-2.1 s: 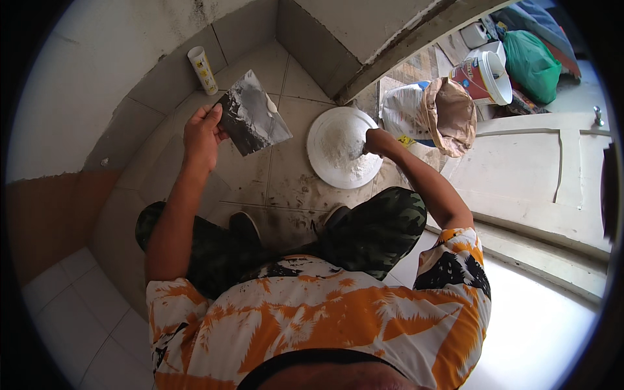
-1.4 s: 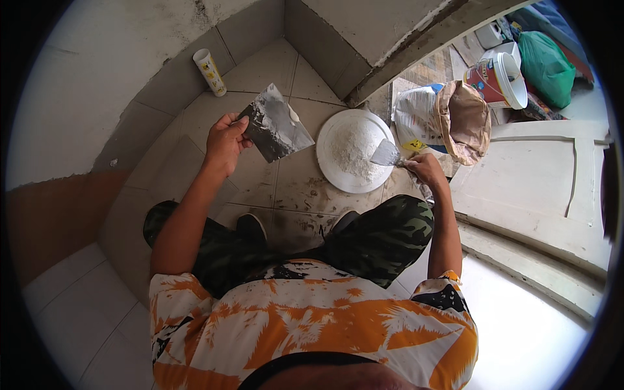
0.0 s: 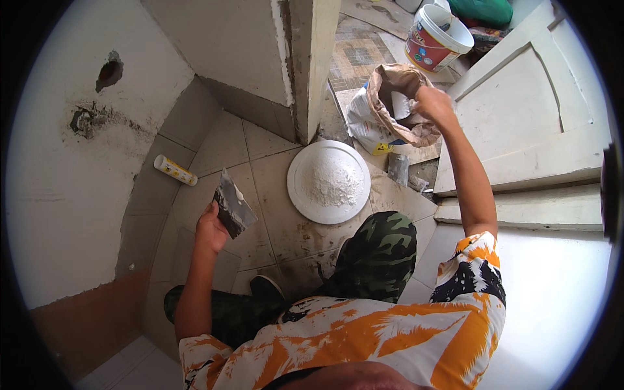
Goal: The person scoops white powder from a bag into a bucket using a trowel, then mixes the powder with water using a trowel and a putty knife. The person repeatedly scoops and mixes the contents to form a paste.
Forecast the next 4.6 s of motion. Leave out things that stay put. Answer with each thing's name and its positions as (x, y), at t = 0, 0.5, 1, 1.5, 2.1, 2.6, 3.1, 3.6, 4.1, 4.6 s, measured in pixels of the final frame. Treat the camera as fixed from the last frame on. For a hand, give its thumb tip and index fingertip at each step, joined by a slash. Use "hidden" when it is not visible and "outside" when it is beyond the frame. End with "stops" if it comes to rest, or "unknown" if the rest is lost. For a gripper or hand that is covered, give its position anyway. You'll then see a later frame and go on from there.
flat rectangular metal scraper: (233, 205) (221, 224) (216, 207) (232, 183) (245, 163) (235, 156) (229, 158) (276, 173) (342, 176) (339, 169)
putty knife with worn handle: (407, 105) (406, 106) (406, 107) (406, 107) (424, 111) (363, 173) (351, 184) (351, 183) (352, 187) (348, 184)
left hand: (212, 201)/(223, 196) (201, 224)/(208, 216) (198, 206)/(206, 197) (208, 185)/(215, 179) (223, 167)/(231, 163) (212, 163)/(221, 158) (208, 165)/(211, 161) (265, 172)/(267, 175) (337, 187)/(338, 176) (340, 189)/(342, 177)
right hand: (418, 105)/(421, 105) (377, 95)/(380, 90) (386, 99)/(385, 102) (415, 115)/(411, 117) (434, 129)/(430, 126) (380, 181)/(376, 183) (358, 184)/(366, 180) (359, 187)/(365, 186) (356, 198)/(359, 194) (347, 198)/(349, 187)

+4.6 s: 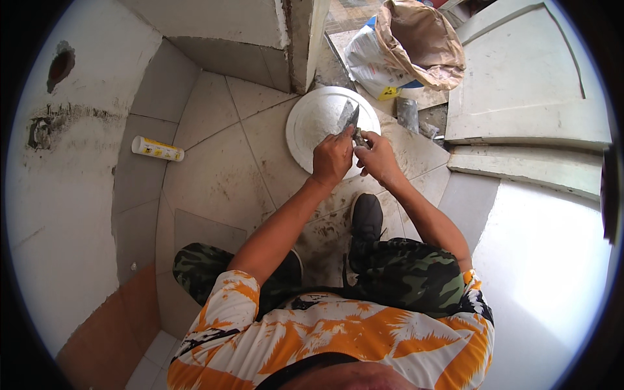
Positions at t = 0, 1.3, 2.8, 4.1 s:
flat rectangular metal scraper: (346, 117) (340, 116) (338, 130) (343, 128)
putty knife with worn handle: (357, 134) (359, 143) (353, 142) (359, 151)
left hand: (349, 141)/(351, 126) (339, 131)/(337, 128) (325, 145)/(329, 147) (342, 144)/(343, 132)
right hand: (359, 150)/(358, 137) (366, 166)/(370, 149) (355, 160)/(357, 146) (372, 160)/(361, 168)

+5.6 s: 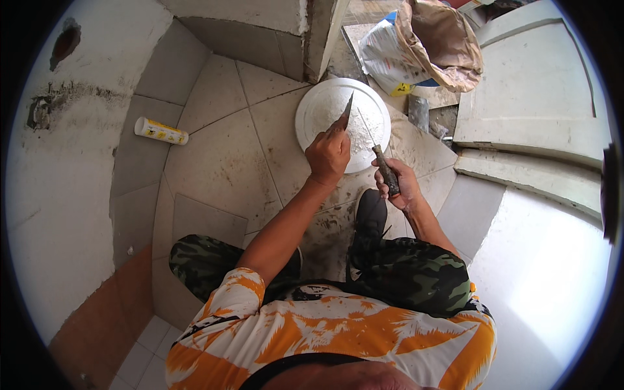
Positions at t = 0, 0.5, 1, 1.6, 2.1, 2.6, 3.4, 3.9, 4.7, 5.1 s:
flat rectangular metal scraper: (345, 114) (356, 117) (343, 126) (337, 136) (305, 133) (274, 134) (255, 137) stops
putty knife with worn handle: (376, 149) (370, 150) (379, 146) (373, 156) (382, 139) (370, 133) (369, 123) (357, 125) (359, 123) (362, 132)
left hand: (345, 134)/(348, 120) (353, 135)/(356, 121) (335, 134)/(325, 155) (339, 142)/(341, 141) (291, 136)/(298, 136) (258, 137)/(260, 148) (232, 145)/(239, 144) stops
right hand: (386, 158)/(376, 164) (373, 168)/(377, 162) (396, 156)/(385, 157) (387, 183)/(388, 156) (395, 144)/(389, 147) (385, 145)/(382, 137) (379, 139)/(378, 132) (375, 136)/(371, 128) (379, 131)/(373, 124) (374, 145)/(374, 138)

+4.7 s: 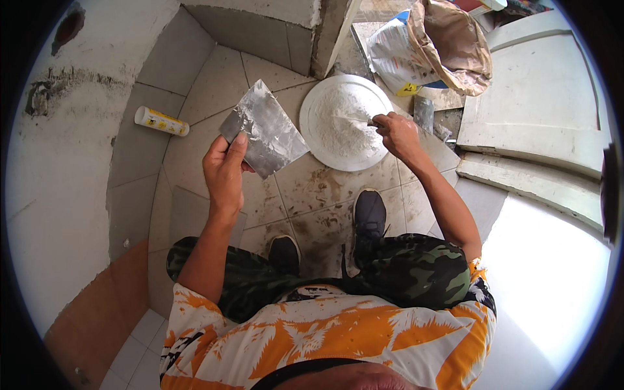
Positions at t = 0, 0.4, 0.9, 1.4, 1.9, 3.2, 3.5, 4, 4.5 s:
flat rectangular metal scraper: (263, 131) (264, 131) (271, 132) (363, 112) (372, 125) (383, 115) (366, 107) (309, 126) (299, 140)
putty knife with worn handle: (365, 122) (368, 130) (370, 131) (374, 136) (381, 130) (387, 141) (394, 137) (389, 140) (396, 137)
left hand: (240, 137)/(247, 135) (241, 137)/(247, 138) (266, 143)/(267, 146) (360, 131)/(359, 119) (357, 145)/(358, 134) (367, 142)/(372, 126) (343, 128)/(341, 127) (287, 132)/(296, 134) (279, 138)/(273, 139)
right hand: (384, 130)/(379, 123) (379, 145)/(379, 137) (378, 149)/(383, 140) (380, 155)/(382, 149) (393, 142)/(386, 146) (397, 152)/(392, 158) (404, 151)/(401, 155) (402, 146)/(393, 157) (406, 139)/(400, 152)

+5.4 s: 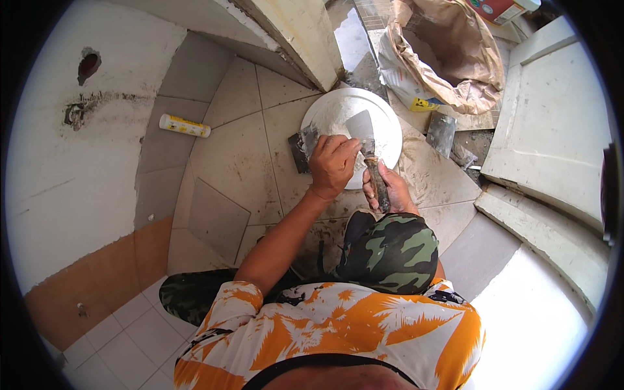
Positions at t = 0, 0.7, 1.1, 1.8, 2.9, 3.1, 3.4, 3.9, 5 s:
putty knife with worn handle: (369, 156) (364, 157) (373, 157) (373, 153) (414, 153) (430, 160) (421, 156) (423, 160) (416, 157)
left hand: (356, 147)/(355, 142) (351, 145)/(350, 139) (338, 135)/(337, 128) (363, 136)/(363, 131) (405, 115)/(406, 112) (396, 99)/(396, 96) (424, 133)/(422, 128) (404, 106)/(403, 105) (410, 125)/(410, 122)
right hand: (384, 159)/(367, 177) (380, 160)/(364, 181) (385, 158)/(369, 177) (388, 156)/(371, 175) (426, 161)/(405, 173) (438, 170)/(416, 178) (431, 166)/(407, 175) (432, 170)/(409, 176) (427, 168)/(401, 177)

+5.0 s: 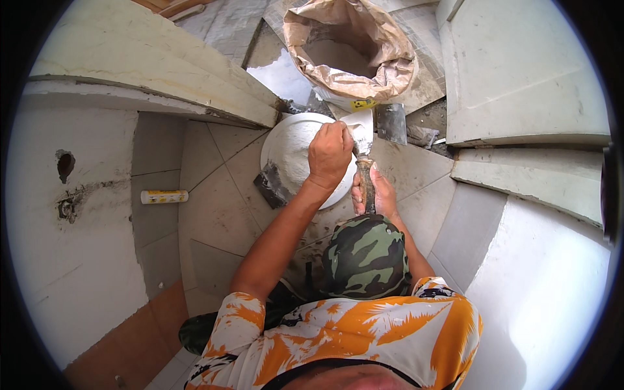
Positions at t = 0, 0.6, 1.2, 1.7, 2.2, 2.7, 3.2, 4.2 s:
putty knife with worn handle: (363, 159) (363, 157) (362, 159) (374, 160) (349, 164) (357, 163) (355, 163) (364, 161)
left hand: (345, 131)/(344, 129) (346, 127)/(343, 129) (347, 126)/(343, 124) (319, 118)/(320, 120) (332, 132)/(329, 128) (320, 126)/(324, 128) (319, 125)/(322, 129) (338, 152)/(333, 159)
right hand: (377, 165)/(356, 182) (377, 164)/(355, 180) (376, 165)/(353, 181) (383, 167)/(362, 179) (360, 169)/(344, 185) (368, 170)/(350, 185) (367, 170)/(349, 184) (378, 169)/(357, 182)

